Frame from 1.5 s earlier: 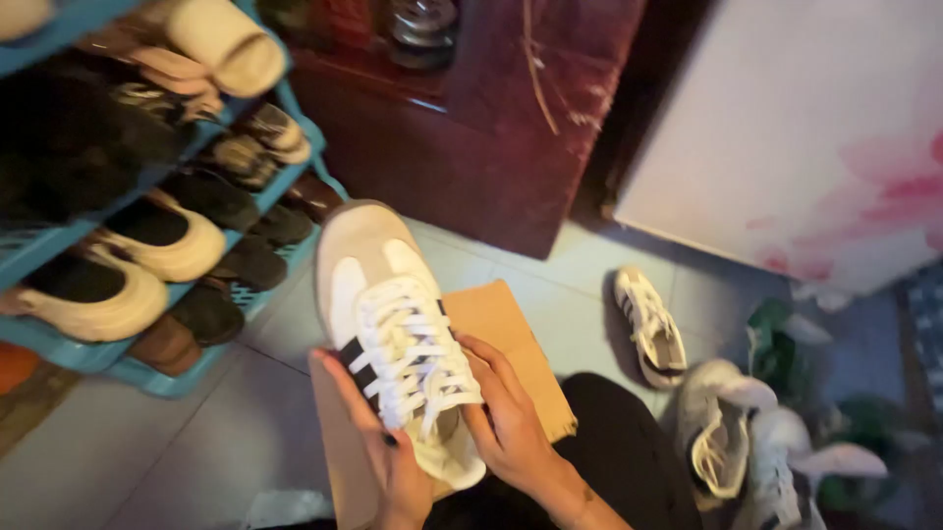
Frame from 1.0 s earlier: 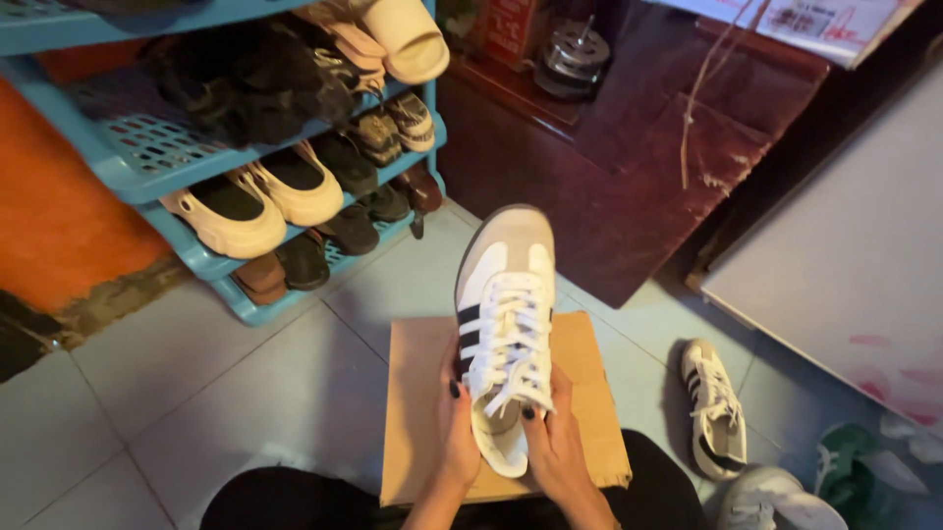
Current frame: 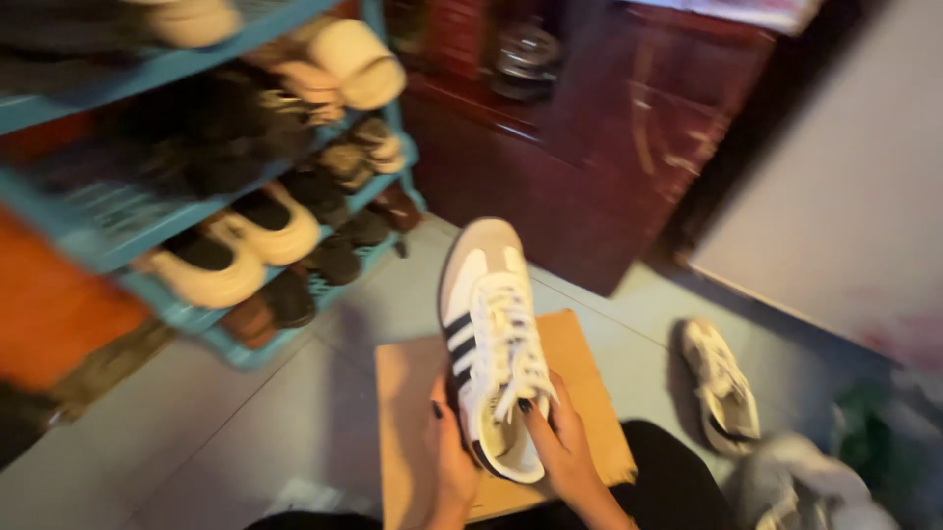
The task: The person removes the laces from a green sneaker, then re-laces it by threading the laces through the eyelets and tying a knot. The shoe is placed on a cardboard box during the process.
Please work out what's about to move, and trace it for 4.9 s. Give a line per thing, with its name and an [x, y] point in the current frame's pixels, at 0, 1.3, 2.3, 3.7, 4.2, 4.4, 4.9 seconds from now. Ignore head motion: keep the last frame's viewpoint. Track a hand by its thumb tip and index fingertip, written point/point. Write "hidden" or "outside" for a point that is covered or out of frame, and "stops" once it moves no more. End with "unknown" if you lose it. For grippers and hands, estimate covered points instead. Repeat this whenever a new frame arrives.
white sneaker with black stripes: [495, 349] [668, 366] stops
green sneaker with white stripes: outside outside outside [494, 365] [479, 386] [474, 389] [459, 396]
green shoelace: hidden hidden hidden [521, 399] [492, 425] [493, 438] [488, 438]
left hand: [436, 403]/[455, 360] [479, 415]/[471, 392] [495, 415]/[489, 392] [448, 401]/[425, 357] [469, 390]/[443, 349] [476, 400]/[446, 357] [463, 402]/[440, 360]
right hand: [529, 408]/[529, 366] [760, 435]/[765, 431] outside [584, 428]/[567, 408] [526, 450]/[533, 434] [537, 427]/[544, 412] [509, 441]/[507, 437]

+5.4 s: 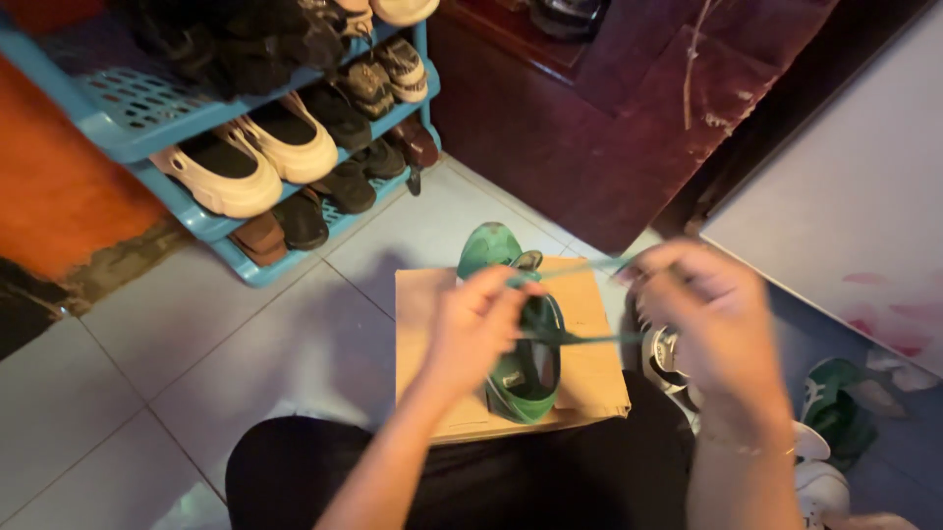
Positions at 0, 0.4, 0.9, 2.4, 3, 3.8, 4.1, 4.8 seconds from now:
green sneaker with white stripes: [511, 324] [511, 324] [511, 324] [511, 324] [511, 324] [515, 344] stops
green shoelace: [567, 302] [540, 224] [508, 255] [547, 305] [492, 163] [546, 257] [541, 251] [529, 262]
left hand: [520, 296]/[540, 283] [304, 231]/[315, 265] [331, 235]/[348, 179] [554, 304]/[565, 305] [437, 157]/[469, 145] [509, 295]/[510, 282] [500, 296]/[501, 278] [509, 288]/[500, 266]
right hand: [644, 280]/[630, 274] [764, 192]/[761, 193] [665, 239]/[656, 238] [582, 250]/[576, 238] [604, 308]/[598, 312] [557, 292]/[550, 285] [535, 269]/[530, 251] [537, 271]/[532, 265]

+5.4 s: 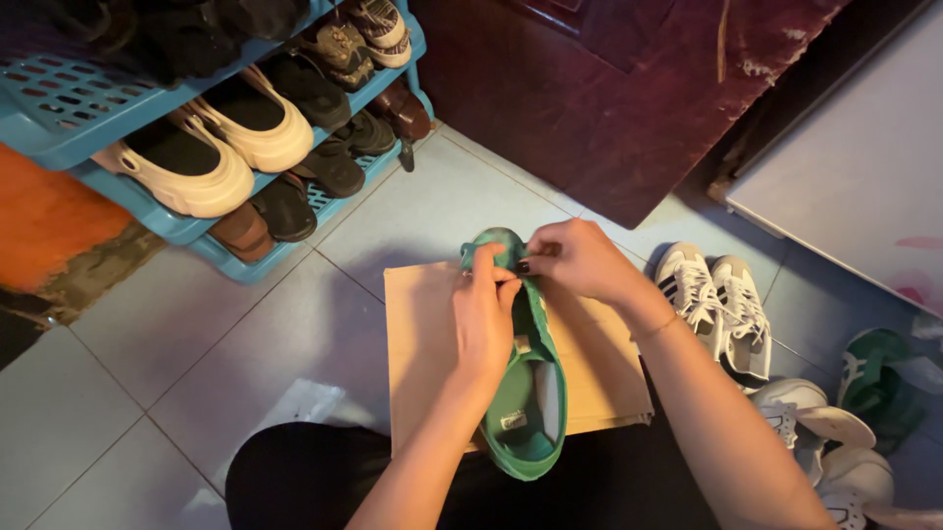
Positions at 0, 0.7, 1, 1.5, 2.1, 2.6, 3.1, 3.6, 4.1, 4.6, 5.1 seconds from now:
green sneaker with white stripes: [517, 355] [520, 353] [521, 354] [521, 354] [513, 360] [503, 358] [501, 357] [498, 361] [497, 370] [503, 365] [508, 364]
green shoelace: [520, 262] [525, 257] [525, 265] [539, 281] [501, 271] [490, 299] [509, 329] [478, 297] [499, 317] [472, 294] [465, 293]
left hand: [512, 285]/[501, 249] [514, 284]/[504, 244] [508, 289]/[509, 244] [514, 307]/[518, 270] [484, 293]/[479, 264] [468, 282]/[487, 251] [474, 300]/[474, 256] [495, 392]/[458, 331] [431, 324]/[426, 269] [444, 307]/[436, 295] [451, 296]/[452, 290]
right hand: [530, 267]/[529, 263] [534, 266]/[531, 264] [535, 316]/[538, 274] [549, 311]/[557, 317] [508, 297]/[497, 283] [512, 333]/[497, 324] [526, 390]/[523, 374] [487, 313]/[492, 294] [473, 304]/[453, 296] [465, 278]/[460, 271] [495, 313]/[488, 302]

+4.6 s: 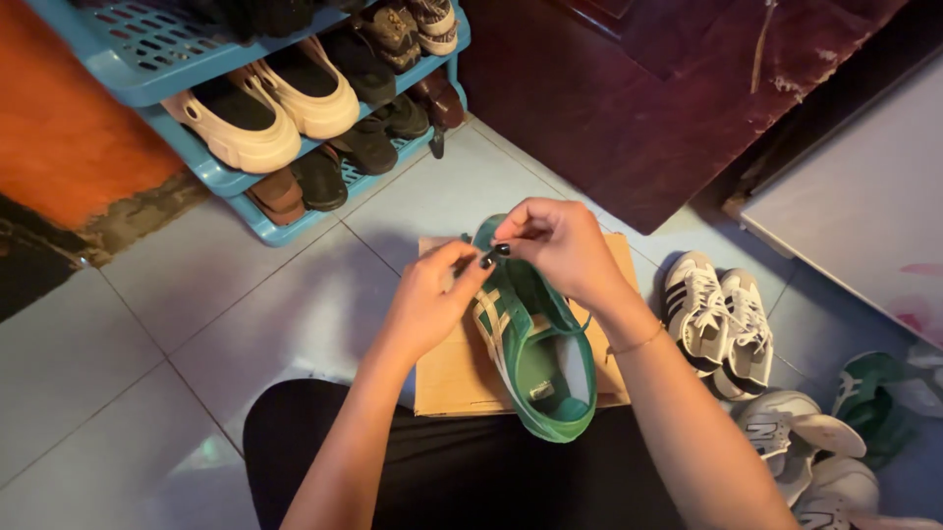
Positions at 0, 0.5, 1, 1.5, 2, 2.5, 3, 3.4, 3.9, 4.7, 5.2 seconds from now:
green shoelace: [508, 261] [498, 263] [500, 257] [506, 258] [501, 257] [481, 250] [494, 248] [518, 278] [531, 328] [549, 325] [560, 282]
left hand: [481, 270]/[473, 259] [485, 263]/[486, 259] [487, 257]/[492, 236] [493, 244]/[501, 227] [498, 266]/[463, 225] [508, 329]/[482, 293] [512, 328]/[478, 281] [515, 323]/[483, 276] [522, 327]/[497, 266] [543, 353]/[551, 330] [538, 292]/[550, 273]
right hand: [504, 245]/[501, 237] [522, 286]/[517, 275] [512, 285]/[513, 269] [511, 284]/[516, 269] [516, 271]/[514, 266] [520, 275]/[521, 273] [517, 270]/[522, 270] [535, 299]/[540, 300] [556, 401]/[570, 395] [596, 370]/[596, 350] [575, 289]/[584, 263]

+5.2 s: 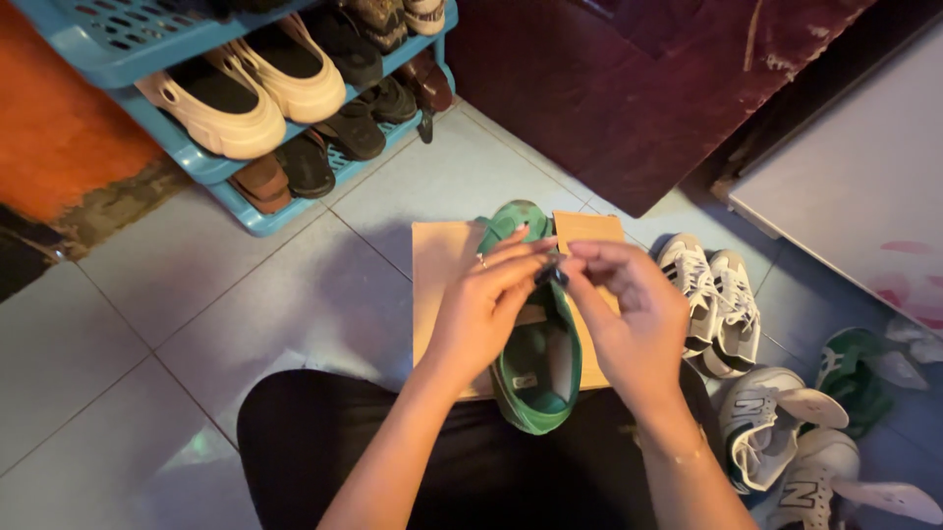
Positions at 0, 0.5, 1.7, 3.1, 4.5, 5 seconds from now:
green shoelace: [553, 268] [548, 224] [544, 249] [680, 388] [620, 282] [593, 237]
left hand: [531, 278]/[542, 259] [537, 228]/[546, 225] [560, 280]/[488, 212] [569, 277]/[473, 234] [563, 288]/[478, 233] [566, 278]/[476, 230]
right hand: [568, 275]/[577, 249] [583, 205]/[577, 191] [558, 218]/[559, 220] outside [600, 207]/[591, 215] [626, 171]/[632, 153]

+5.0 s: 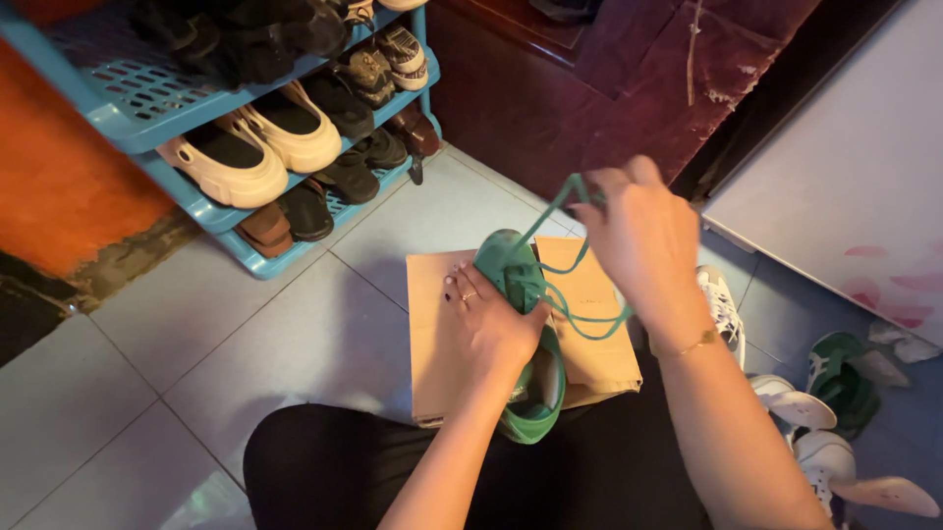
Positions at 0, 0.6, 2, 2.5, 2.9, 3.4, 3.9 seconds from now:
green shoelace: [563, 265] [588, 318] [597, 338] [579, 379] [565, 351] [561, 387] [551, 385]
left hand: [548, 305]/[462, 265] [550, 298]/[461, 262] [539, 302]/[545, 281] [543, 373]/[564, 351] [543, 369]/[558, 346] [532, 368]/[545, 344] [536, 352]/[532, 334]
right hand: [585, 205]/[590, 190] [768, 256]/[683, 350] [660, 84]/[651, 179] [544, 256]/[557, 256] [518, 248]/[512, 235] [531, 301]/[547, 296] [513, 306]/[533, 299]

